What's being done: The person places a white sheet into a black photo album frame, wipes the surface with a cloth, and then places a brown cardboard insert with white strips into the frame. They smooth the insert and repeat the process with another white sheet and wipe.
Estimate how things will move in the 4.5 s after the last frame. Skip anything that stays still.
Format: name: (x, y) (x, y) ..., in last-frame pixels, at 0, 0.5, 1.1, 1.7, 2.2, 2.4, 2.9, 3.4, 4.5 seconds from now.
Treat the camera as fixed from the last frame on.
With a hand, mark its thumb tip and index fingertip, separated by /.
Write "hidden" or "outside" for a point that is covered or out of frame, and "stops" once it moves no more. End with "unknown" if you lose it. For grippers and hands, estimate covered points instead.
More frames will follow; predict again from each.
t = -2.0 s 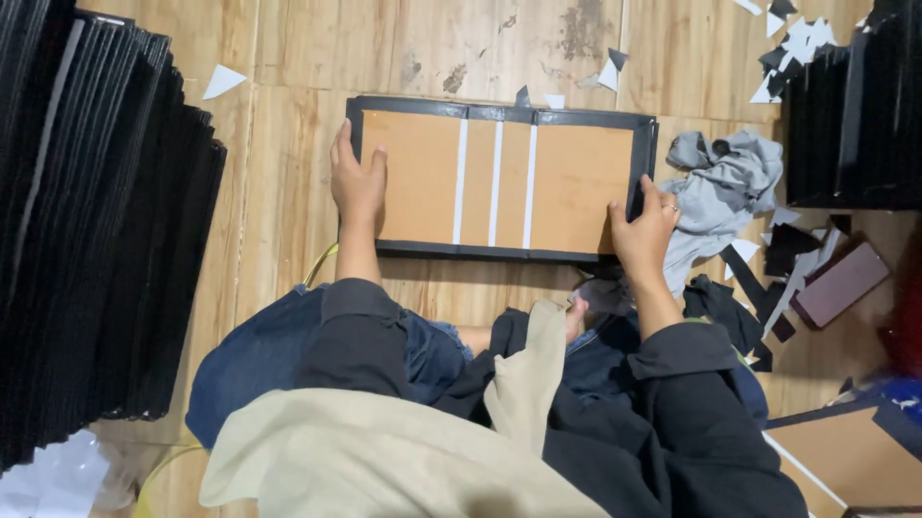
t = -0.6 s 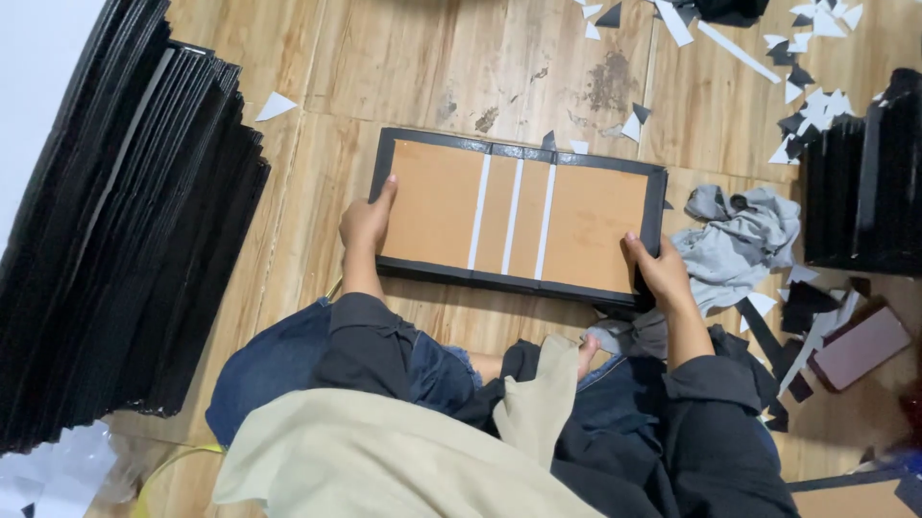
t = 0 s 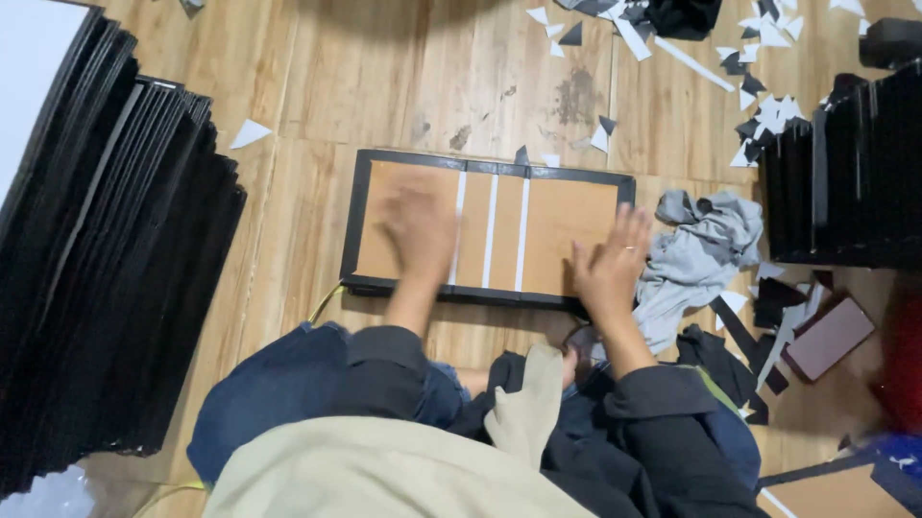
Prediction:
left hand: (456, 214)/(424, 192) (516, 260)/(495, 207) (507, 278)/(490, 232) (508, 254)/(502, 212) (505, 255)/(497, 219) (504, 257)/(497, 221) (504, 256)/(497, 220) (510, 262)/(493, 221) (481, 249)/(454, 211)
right hand: (576, 244)/(625, 205) (534, 263)/(563, 224) (527, 270)/(543, 240) (508, 258)/(520, 228) (503, 262)/(504, 242) (503, 264)/(504, 242) (504, 266)/(505, 242) (520, 252)/(551, 217) (505, 269)/(538, 233)

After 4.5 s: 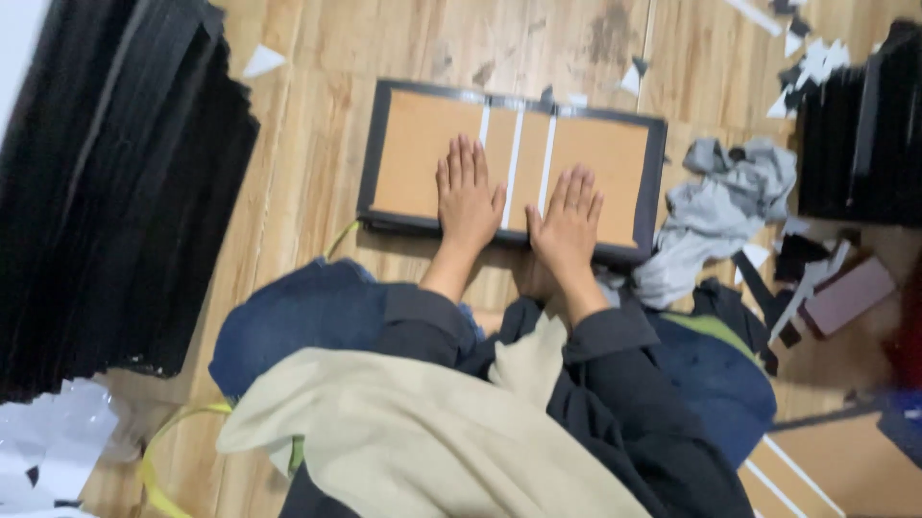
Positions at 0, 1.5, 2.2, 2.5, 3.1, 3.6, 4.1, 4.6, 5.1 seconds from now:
grey cloth: (722, 206) (725, 198) (615, 194) (616, 191) (630, 182) (627, 182) (654, 182) (628, 180) (663, 181)
left hand: (504, 186)/(478, 144) (448, 156)/(412, 125) (484, 167)/(460, 130) stops
right hand: (527, 208)/(564, 171) (722, 216)/(716, 219) (522, 185)/(529, 155) (524, 175)/(526, 147) (539, 151)/(548, 123) (543, 153)/(556, 124) (595, 147)/(615, 124) (519, 170)/(547, 131) (603, 151)/(626, 125)

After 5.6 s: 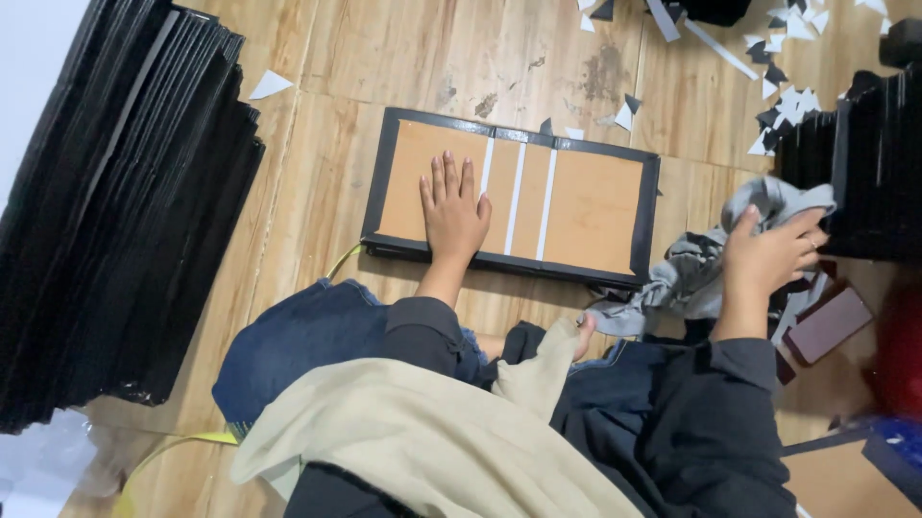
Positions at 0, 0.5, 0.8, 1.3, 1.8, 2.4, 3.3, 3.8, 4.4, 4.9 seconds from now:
grey cloth: (735, 248) (706, 252) stops
left hand: (484, 196)/(467, 157) (479, 195)/(466, 162) (480, 195)/(462, 159) (486, 194)/(463, 160) (486, 195)/(463, 161) (487, 195)/(464, 161) (487, 195)/(463, 161) (500, 197)/(498, 165) (465, 145)/(461, 121) (503, 161)/(487, 133)
right hand: (757, 211)/(824, 213) (568, 225)/(599, 196) (571, 225)/(598, 198) (573, 223)/(597, 200) (573, 225)/(597, 200) (573, 224)/(598, 201) (573, 225)/(597, 199) (559, 220)/(568, 189) (579, 208)/(597, 178) (579, 210)/(596, 182)

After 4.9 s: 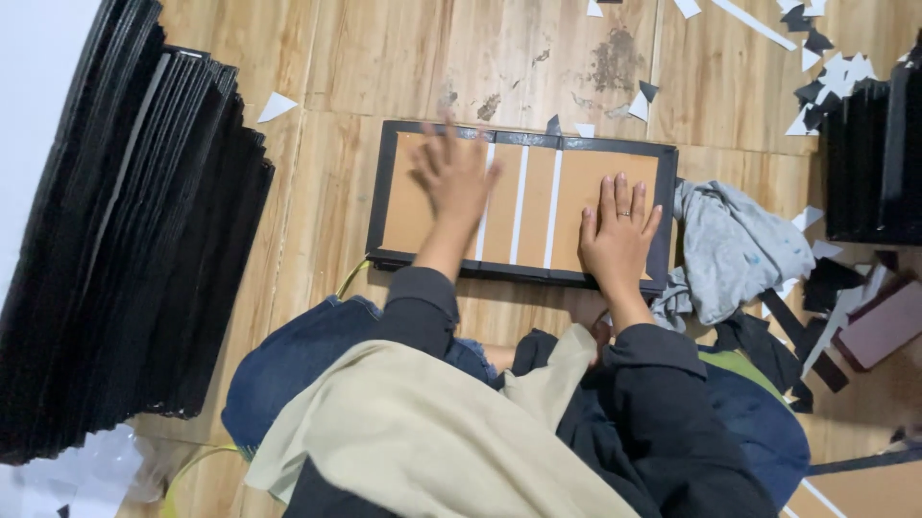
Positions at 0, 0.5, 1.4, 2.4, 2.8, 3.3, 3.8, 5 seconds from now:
left hand: (502, 163)/(485, 135) (408, 147)/(390, 126) (441, 151)/(432, 121) (580, 169)/(554, 141) (571, 164)/(560, 131) (498, 153)/(490, 135) (519, 174)/(493, 139) (412, 145)/(395, 124)

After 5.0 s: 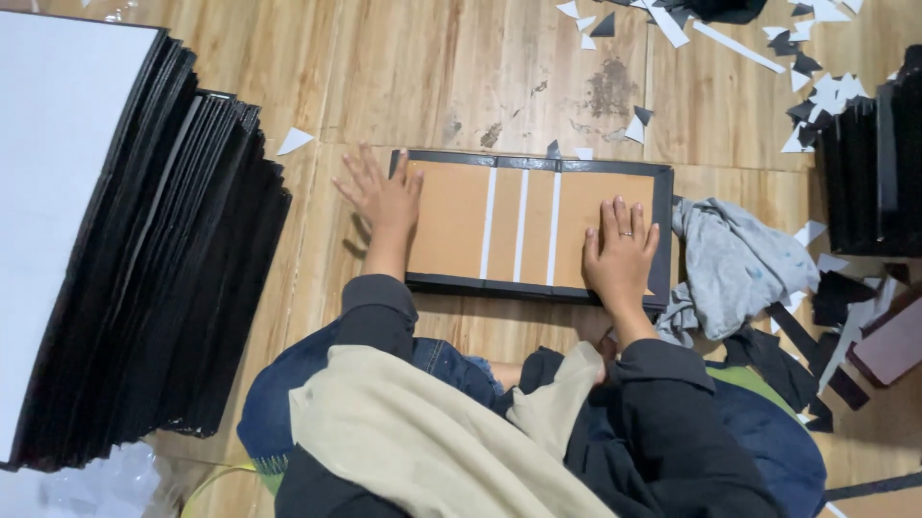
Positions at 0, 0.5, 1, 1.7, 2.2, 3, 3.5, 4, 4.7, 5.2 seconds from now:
left hand: (422, 172)/(406, 153) (415, 177)/(399, 154) (524, 196)/(493, 160) (530, 181)/(525, 154) (593, 195)/(568, 154) (531, 176)/(532, 160) (421, 181)/(414, 162) (471, 207)/(451, 177) (471, 203)/(459, 210) (428, 200)/(416, 210)

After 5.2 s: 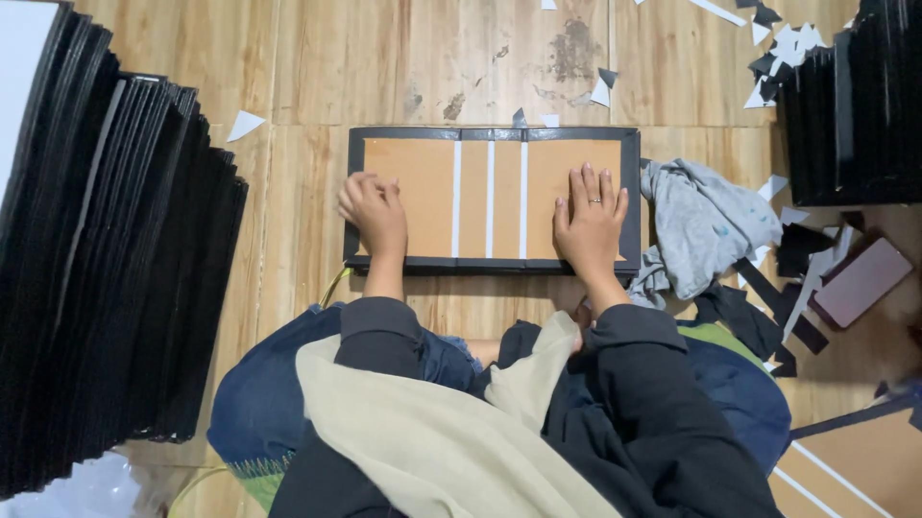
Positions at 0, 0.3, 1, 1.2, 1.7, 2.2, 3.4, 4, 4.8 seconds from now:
right hand: (560, 200)/(572, 171) (560, 200)/(571, 171) (559, 200)/(570, 173) (559, 201)/(569, 174) (558, 200)/(568, 173) (559, 200)/(568, 173) (559, 200)/(568, 173) (560, 193)/(569, 174) (635, 44)/(647, 28)

